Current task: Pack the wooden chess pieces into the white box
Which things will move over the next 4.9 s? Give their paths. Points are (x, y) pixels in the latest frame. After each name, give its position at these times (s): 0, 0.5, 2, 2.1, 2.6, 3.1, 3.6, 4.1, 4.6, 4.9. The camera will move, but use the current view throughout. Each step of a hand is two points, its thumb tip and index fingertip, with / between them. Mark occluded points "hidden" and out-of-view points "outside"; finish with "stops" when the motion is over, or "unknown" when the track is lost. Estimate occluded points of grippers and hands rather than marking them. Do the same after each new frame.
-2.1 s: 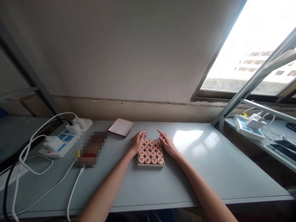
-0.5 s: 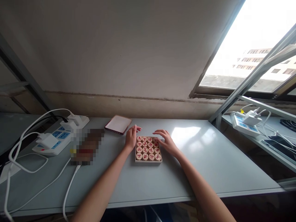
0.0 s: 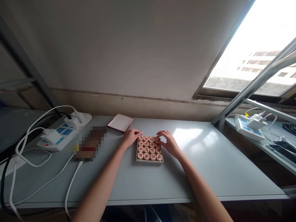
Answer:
red-marked wooden chess piece: (157, 139) (165, 136) stops
red-marked wooden chess piece: (158, 151) (158, 151) (165, 145) (168, 146) (178, 144) (190, 142) stops
red-marked wooden chess piece: (160, 157) (160, 157) (160, 157) (160, 157) (159, 157) (173, 149) hidden hidden hidden hidden
red-marked wooden chess piece: (151, 139) (151, 139) (151, 139) (151, 139) (151, 139) (151, 139) (151, 139) (155, 136) (161, 133) (163, 133)
right hand: (157, 140)/(157, 139) (165, 134)/(165, 130) (163, 146)/(165, 145) (167, 144)/(170, 143) (160, 161)/(156, 155) (171, 149)/(178, 153) (160, 140)/(157, 132) (156, 137)/(156, 133) (161, 136)/(162, 127) (163, 135)/(161, 129)

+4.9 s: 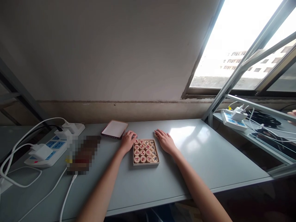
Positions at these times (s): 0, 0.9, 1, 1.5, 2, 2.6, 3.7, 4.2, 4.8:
red-marked wooden chess piece: (158, 134) (162, 132) (164, 132) (172, 133) (175, 133) stops
red-marked wooden chess piece: (148, 147) (148, 147) (148, 147) (148, 147) (148, 146) (170, 137) (177, 137) stops
red-marked wooden chess piece: (148, 152) (148, 152) (148, 152) (148, 152) (148, 152) (148, 152) (152, 148) (180, 142) (180, 142)
right hand: (158, 136)/(155, 131) (169, 130)/(169, 124) (163, 133)/(161, 127) (171, 133)/(168, 132) (151, 148)/(145, 145) (170, 136)/(171, 135) (153, 151)/(151, 147) (174, 144)/(171, 140) (152, 161)/(151, 157)

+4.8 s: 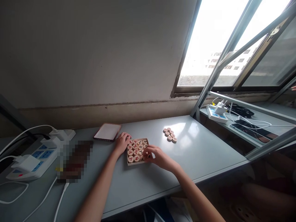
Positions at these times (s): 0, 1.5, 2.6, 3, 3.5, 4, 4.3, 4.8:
red-marked wooden chess piece: (145, 156) (169, 139) hidden hidden hidden hidden hidden hidden
red-marked wooden chess piece: (135, 142) (135, 142) (135, 142) (135, 141) (165, 132) (164, 133) (164, 133) hidden
red-marked wooden chess piece: (135, 147) (135, 147) (135, 147) (135, 147) (135, 147) (135, 148) (133, 148) (162, 137)
right hand: (145, 159)/(144, 156) (172, 140)/(170, 138) (158, 136)/(153, 131) (137, 144)/(134, 141) (165, 130)/(164, 130) (138, 151)/(134, 148) (136, 148)/(131, 146) (162, 135)/(162, 135)

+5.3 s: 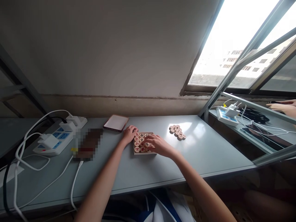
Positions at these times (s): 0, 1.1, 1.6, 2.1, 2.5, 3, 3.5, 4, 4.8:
red-marked wooden chess piece: (143, 149) (143, 149) (148, 143) (176, 137) hidden hidden hidden hidden hidden
red-marked wooden chess piece: (137, 135) (137, 135) (137, 135) (137, 135) (138, 133) (162, 127) (171, 127) (171, 127) hidden
red-marked wooden chess piece: (137, 139) (137, 139) (137, 139) (137, 139) (137, 139) (137, 139) (137, 139) (149, 130) hidden
right hand: (147, 146)/(143, 143) (162, 139)/(160, 135) (150, 144)/(148, 143) (176, 138)/(173, 136) (141, 137)/(138, 133) (162, 126)/(160, 125) (142, 140)/(137, 136) (150, 131)/(150, 130) (139, 146)/(137, 143)

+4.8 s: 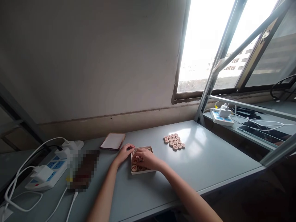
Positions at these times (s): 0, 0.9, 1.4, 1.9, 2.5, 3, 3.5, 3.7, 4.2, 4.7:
white chess box: (142, 162) (142, 162) (142, 162) (140, 163) (141, 162) (141, 162) (141, 161) (137, 161) (134, 156) (135, 156)
red-marked wooden chess piece: (134, 168) (134, 168) (134, 168) (132, 166) (174, 149) hidden hidden hidden hidden hidden
black-marked wooden chess piece: hidden hidden hidden hidden (149, 152) (149, 152) (148, 150) (145, 151) (143, 147) (143, 148)
left hand: (134, 148)/(134, 150) (134, 148)/(135, 149) (134, 148)/(135, 149) (134, 148)/(135, 150) (134, 149)/(135, 150) (134, 149)/(135, 150) (133, 148)/(134, 149) (130, 147)/(131, 148) (129, 145)/(130, 145) (129, 144)/(130, 145)
right hand: (136, 164)/(133, 161) (139, 164)/(134, 161) (136, 169)/(134, 165) (134, 170)/(131, 165) (169, 150)/(167, 144) (170, 149)/(163, 145) (147, 151)/(146, 149) (144, 151)/(144, 149) (142, 149)/(141, 146) (142, 147)/(142, 147)

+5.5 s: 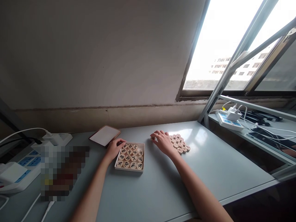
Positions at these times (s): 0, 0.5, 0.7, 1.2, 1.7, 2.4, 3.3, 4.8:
black-marked wooden chess piece: (154, 139) (163, 138) (163, 138) (163, 138) (163, 138) hidden hidden hidden
black-marked wooden chess piece: (141, 153) (141, 153) (141, 153) (140, 154) (143, 147) (163, 138) (164, 142) hidden
black-marked wooden chess piece: (140, 159) (140, 159) (140, 159) (140, 159) (140, 159) (140, 159) (138, 159) (163, 145)
right hand: (152, 138)/(152, 137) (162, 136)/(161, 137) (147, 145)/(145, 142) (138, 154)/(139, 153) (142, 145)/(140, 147) (161, 140)/(162, 140) (137, 157)/(140, 154) (157, 146)/(156, 145)

